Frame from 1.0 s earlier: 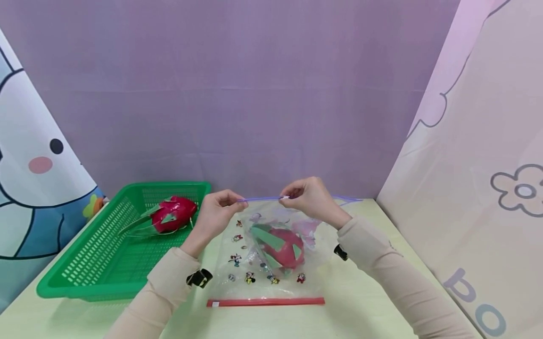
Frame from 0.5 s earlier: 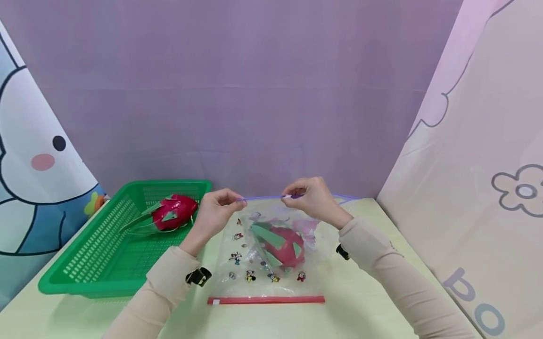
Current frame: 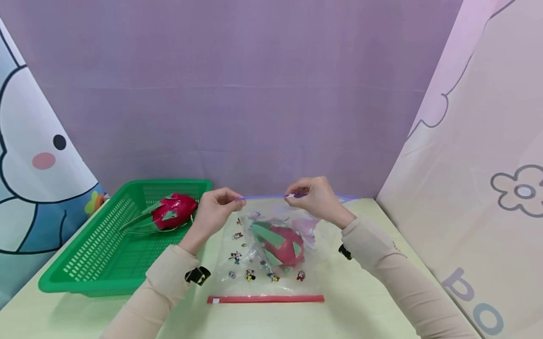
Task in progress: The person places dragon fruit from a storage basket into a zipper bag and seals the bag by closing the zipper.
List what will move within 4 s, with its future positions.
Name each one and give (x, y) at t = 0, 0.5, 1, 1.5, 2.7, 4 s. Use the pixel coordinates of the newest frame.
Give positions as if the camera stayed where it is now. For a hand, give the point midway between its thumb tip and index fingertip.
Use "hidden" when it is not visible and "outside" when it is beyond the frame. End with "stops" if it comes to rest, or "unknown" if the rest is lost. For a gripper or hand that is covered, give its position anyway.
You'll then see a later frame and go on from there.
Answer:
right hand: (284, 200) (288, 199) (292, 199) (296, 198) (306, 198) (317, 198)

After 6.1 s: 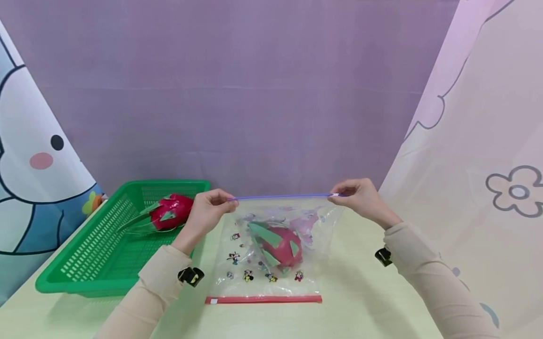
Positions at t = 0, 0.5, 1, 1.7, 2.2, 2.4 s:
right hand: (328, 198) (333, 199) (336, 198) (340, 198) (341, 196) (343, 193)

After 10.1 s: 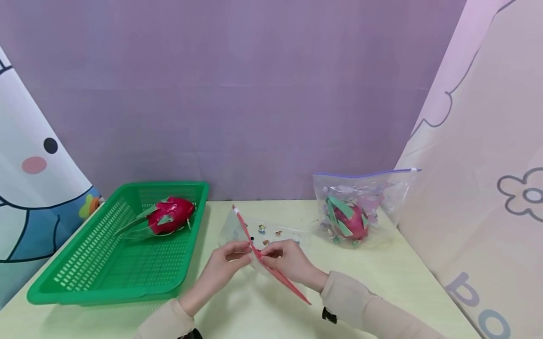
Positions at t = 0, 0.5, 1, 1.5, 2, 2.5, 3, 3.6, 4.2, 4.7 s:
red-zipper bag with cartoon print: (266, 247) (270, 252) (261, 231) (258, 223) (261, 230) (265, 237) (267, 235) stops
left hand: (250, 250) (245, 246) (225, 244) (213, 250) (230, 247) (239, 252) (222, 263) (179, 250) (159, 219) (158, 215)
right hand: (257, 260) (253, 254) (281, 215) (294, 202) (279, 206) (274, 216) stops

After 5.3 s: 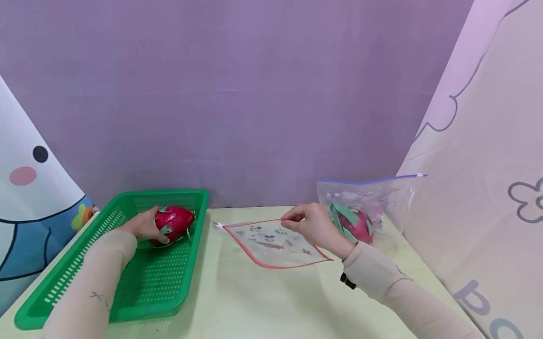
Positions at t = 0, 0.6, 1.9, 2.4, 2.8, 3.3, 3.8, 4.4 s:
red dragon fruit with green leaves: (171, 224) (172, 225) (171, 219) (170, 216) (173, 218) (173, 212) (183, 213) (194, 211)
left hand: (164, 225) (166, 225) (165, 219) (163, 217) (164, 220) (163, 214) (174, 215) (185, 215)

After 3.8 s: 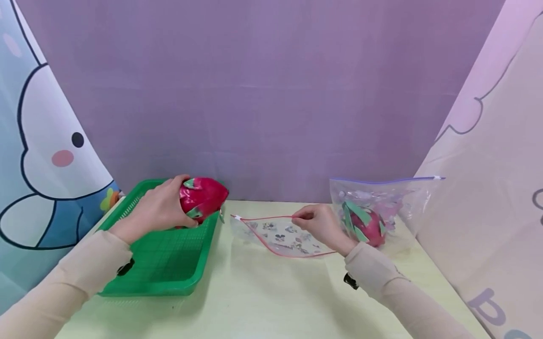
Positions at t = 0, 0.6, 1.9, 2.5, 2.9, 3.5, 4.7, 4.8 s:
red-zipper bag with cartoon print: (282, 235) (281, 237) (291, 243) (306, 246) (308, 246) (302, 248) (276, 227) (276, 227)
red dragon fruit with green leaves: (200, 199) (210, 198) (267, 221) (276, 242) (278, 249) (273, 237) (285, 254) (287, 256)
left hand: (192, 202) (202, 202) (256, 224) (268, 245) (271, 251) (266, 240) (279, 250) (282, 249)
right hand: (290, 221) (289, 223) (285, 218) (282, 212) (281, 213) (280, 211) (274, 208) (274, 207)

